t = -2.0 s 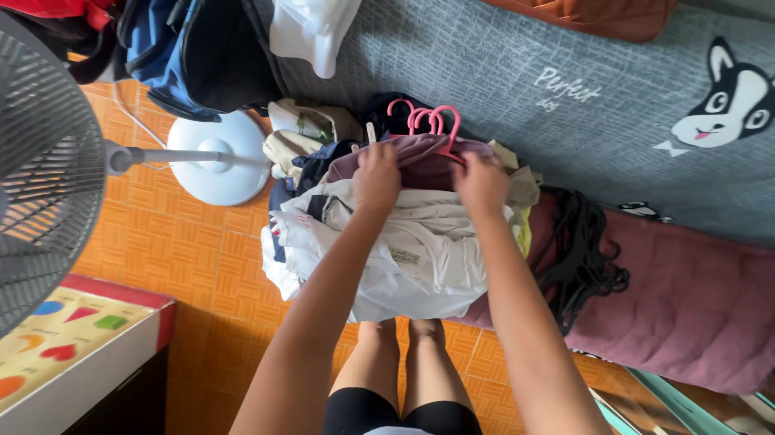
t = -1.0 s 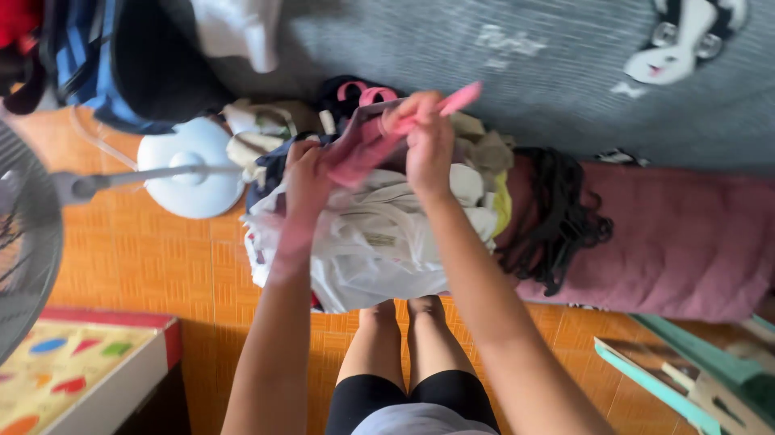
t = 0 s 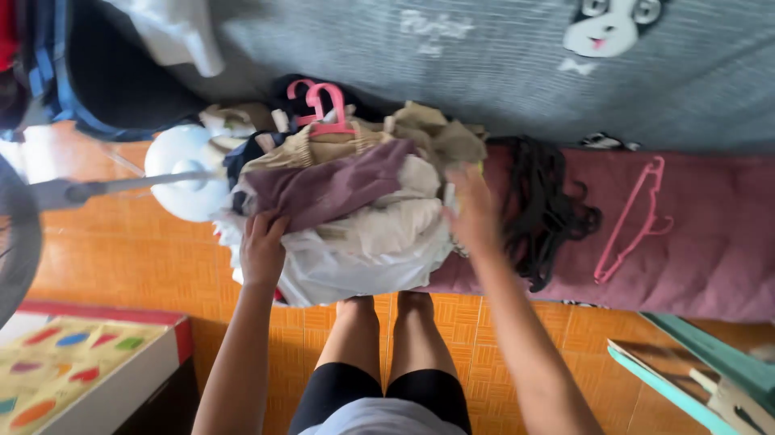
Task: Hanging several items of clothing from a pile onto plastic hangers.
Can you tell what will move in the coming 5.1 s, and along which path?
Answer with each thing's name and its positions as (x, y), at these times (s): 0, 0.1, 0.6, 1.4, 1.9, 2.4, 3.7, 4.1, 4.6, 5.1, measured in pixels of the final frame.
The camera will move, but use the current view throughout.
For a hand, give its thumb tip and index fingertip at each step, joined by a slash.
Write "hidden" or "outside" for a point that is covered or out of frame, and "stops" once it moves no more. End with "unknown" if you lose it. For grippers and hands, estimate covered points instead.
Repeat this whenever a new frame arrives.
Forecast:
mauve shorts: (329, 187) (323, 189) (334, 222) stops
pink plastic hanger: (332, 127) (332, 127) (332, 127) (332, 127) (375, 131) (349, 152) (627, 239) (633, 212) stops
tan elastic-waist shorts: (321, 149) (321, 149) (321, 149) (321, 149) (328, 155) (322, 166) (326, 150) (326, 150) (345, 149) (364, 194)
left hand: (273, 238)/(286, 217) (263, 236)/(275, 220) (298, 187)/(291, 190) (255, 125)/(251, 115) (298, 166)/(293, 157) (275, 154)/(283, 154) (435, 259)/(439, 252) (403, 219)/(406, 211) (287, 167)/(281, 152) (363, 151)/(351, 152)
right hand: (442, 208)/(451, 176) (402, 191)/(390, 159) (432, 137)/(434, 129) (433, 83)/(426, 80) (413, 111)/(422, 111) (427, 140)/(434, 140) (670, 262)/(663, 266) (571, 242)/(573, 246) (386, 168)/(404, 125) (418, 228)/(416, 223)

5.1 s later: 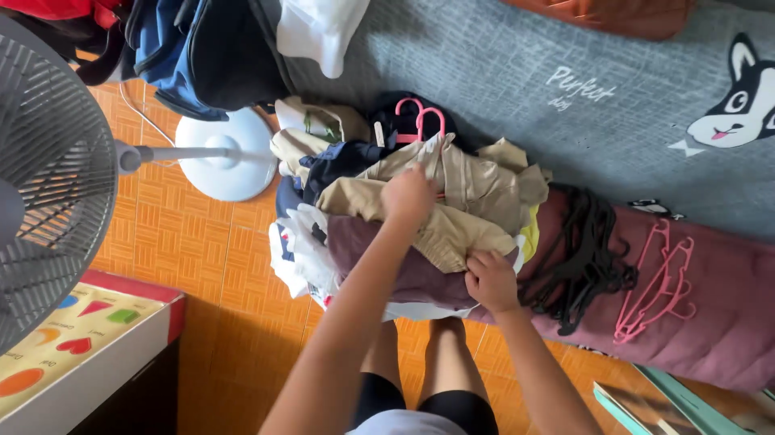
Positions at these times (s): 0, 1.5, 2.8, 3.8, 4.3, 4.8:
tan elastic-waist shorts: (436, 227) (413, 241) stops
pink plastic hanger: (432, 130) (435, 169) (437, 167) (441, 155) (435, 146) (396, 118)
khaki trousers: (472, 181) (501, 191) (482, 181) (477, 172) (475, 173) (459, 154)
left hand: (433, 181)/(419, 178) (365, 180)/(363, 171) (363, 207)/(362, 209) (385, 202)/(372, 187) (377, 208)/(369, 183) (376, 195)/(376, 171)
right hand: (473, 266)/(473, 262) (416, 206)/(403, 193) (407, 178)/(395, 187) (410, 159)/(403, 169) (432, 134)/(426, 149) (392, 147)/(379, 143)

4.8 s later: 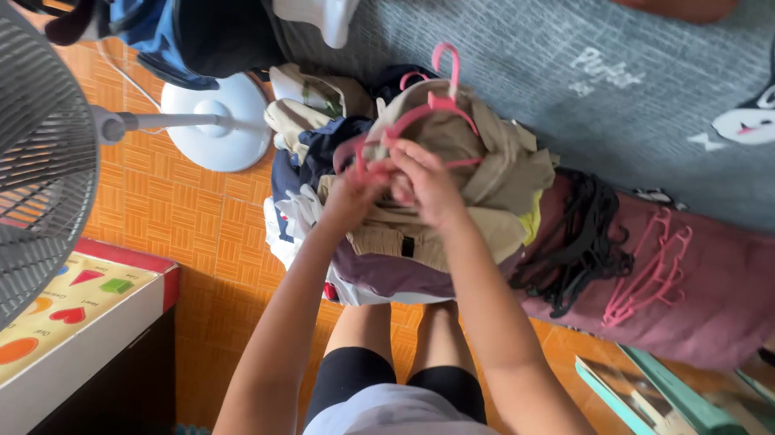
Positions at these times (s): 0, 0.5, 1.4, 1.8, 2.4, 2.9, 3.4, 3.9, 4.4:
pink plastic hanger: (424, 127) (404, 128) (448, 240) (445, 225) (461, 266) (644, 299) (681, 288) hidden hidden
khaki trousers: (478, 157) (478, 157) (475, 179) (488, 184) (458, 186) (404, 213) (380, 232) (420, 239) (420, 239)
cream clothespin: hidden hidden (463, 133) (463, 133) (463, 133) (463, 133) (463, 133) (431, 132) (450, 147)
cream clothespin: (379, 115) (379, 115) (379, 115) (379, 115) (379, 115) (379, 115) (379, 115) (379, 115) (376, 132)
left hand: (387, 194)/(387, 170) (351, 130)/(349, 128) (440, 154)/(447, 152) (421, 145)/(429, 142) (366, 163)/(374, 158) (311, 291)/(322, 276) (335, 274)/(333, 270) (362, 198)/(373, 197) (385, 137)/(379, 129)
right hand: (407, 146)/(392, 140) (488, 163)/(493, 163) (520, 247)/(517, 238) (496, 257)/(492, 250) (501, 307)/(497, 298) (616, 340)/(611, 344) (511, 196)/(515, 190) (429, 116)/(441, 120) (461, 121)/(458, 122)

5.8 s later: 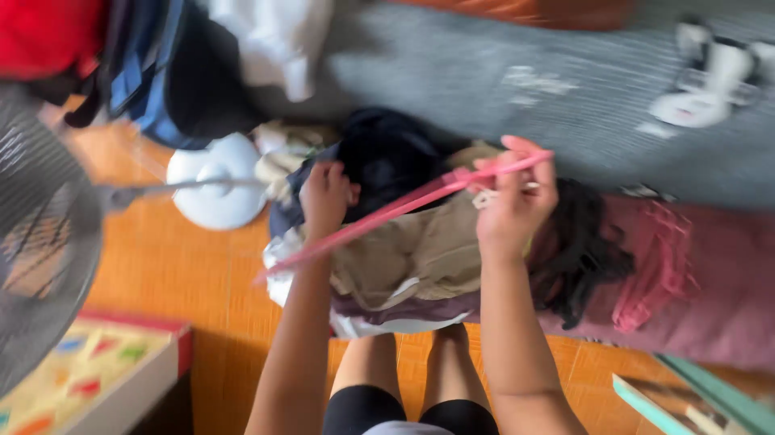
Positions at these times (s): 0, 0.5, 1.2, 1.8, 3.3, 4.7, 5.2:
pink plastic hanger: (406, 205) (592, 309) (654, 254) hidden hidden hidden hidden
navy trousers: (381, 163) (349, 172) (362, 161) (398, 247) (386, 306) (388, 319) (391, 312)
light beige trousers: (285, 157) (285, 157) (285, 157) (285, 157) (276, 199) (270, 251) (270, 251)
pink plastic hanger: hidden hidden hidden hidden (406, 238) (396, 246) (463, 222)
left hand: (339, 167)/(344, 170) (381, 227)/(386, 217) (317, 162)/(317, 148) (356, 319)/(364, 309) (338, 257)/(307, 257) (412, 292)/(379, 265) (376, 281)/(345, 287)
right hand: (503, 157)/(501, 144) (651, 331)/(651, 320) (498, 224)/(496, 215) (406, 168)/(435, 164) (445, 263)/(454, 232) (395, 233)/(413, 224) (508, 197)/(500, 204)

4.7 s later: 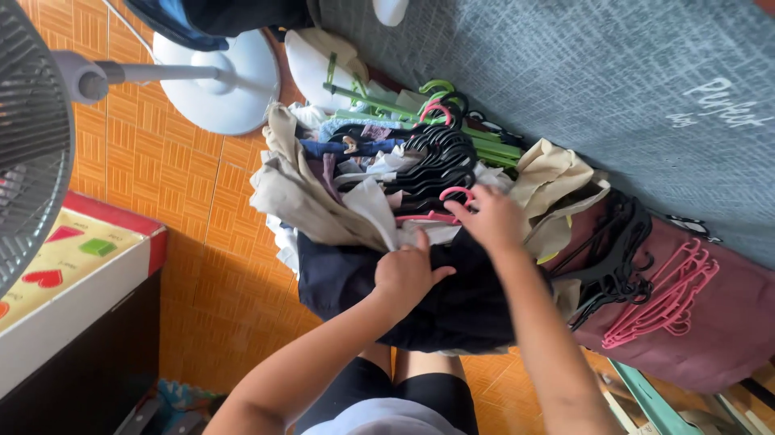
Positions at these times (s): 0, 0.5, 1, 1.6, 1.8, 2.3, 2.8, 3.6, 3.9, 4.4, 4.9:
navy trousers: (418, 296) (423, 290) (423, 290) (416, 284) (409, 276) (413, 271) (399, 271) (422, 265) stops
pink plastic hanger: (438, 214) (515, 208) (489, 133) (560, 158) (517, 171) (628, 307) (667, 304) hidden hidden hidden hidden
black plastic hanger: hidden hidden hidden hidden hidden hidden hidden (438, 184) (445, 191) (487, 139) (493, 155)
left hand: (450, 273)/(419, 232) (411, 249)/(373, 244) (420, 251)/(414, 222) (428, 255)/(436, 251) (425, 237)/(438, 213) (422, 239)/(431, 211) (407, 231)/(407, 206) (373, 193)/(370, 182) (362, 188)/(357, 188) (373, 187)/(370, 183) (464, 230)/(476, 193)
right hand: (450, 204)/(473, 200) (589, 202)/(576, 207) (564, 165)/(554, 165) (552, 187)/(546, 191) (499, 188)/(499, 191) (672, 356)/(649, 340) (766, 385)/(749, 371) (472, 166)/(481, 170) (494, 172)/(501, 181) (530, 133)/(519, 145) (538, 139)/(528, 149)

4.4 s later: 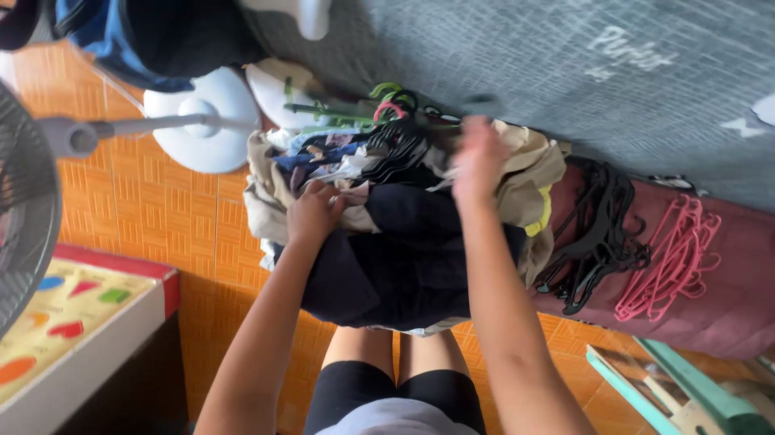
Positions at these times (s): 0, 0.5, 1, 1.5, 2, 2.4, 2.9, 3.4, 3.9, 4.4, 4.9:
navy trousers: (400, 260) (398, 261) (394, 265) (399, 266) (403, 267) (406, 261) (406, 261) (406, 261) (406, 261) (423, 254) (405, 256)
black plastic hanger: (436, 135) (438, 148) (487, 157) (617, 197) (617, 250) (617, 239) hidden hidden hidden hidden hidden
black plastic hanger: hidden hidden hidden hidden hidden hidden (403, 172) (397, 175) (673, 189) (600, 237) hidden
left hand: (341, 198)/(338, 196) (430, 224)/(436, 187) (429, 253)/(430, 229) (422, 257)/(430, 221) (419, 255)/(428, 220) (390, 202)/(388, 197) (372, 193)/(365, 188) (361, 188)/(359, 188) (418, 177)/(401, 153) (450, 213)/(455, 187) (357, 187)/(353, 181)
right hand: (476, 124)/(468, 136) (479, 127)/(473, 138) (539, 160)/(525, 164) (607, 215)/(594, 227) (663, 275)/(644, 276) (557, 192)/(555, 187) (433, 156)/(444, 166) (444, 177)/(444, 181) (731, 213)/(677, 227) (668, 282)/(648, 276) (445, 115)/(448, 116)

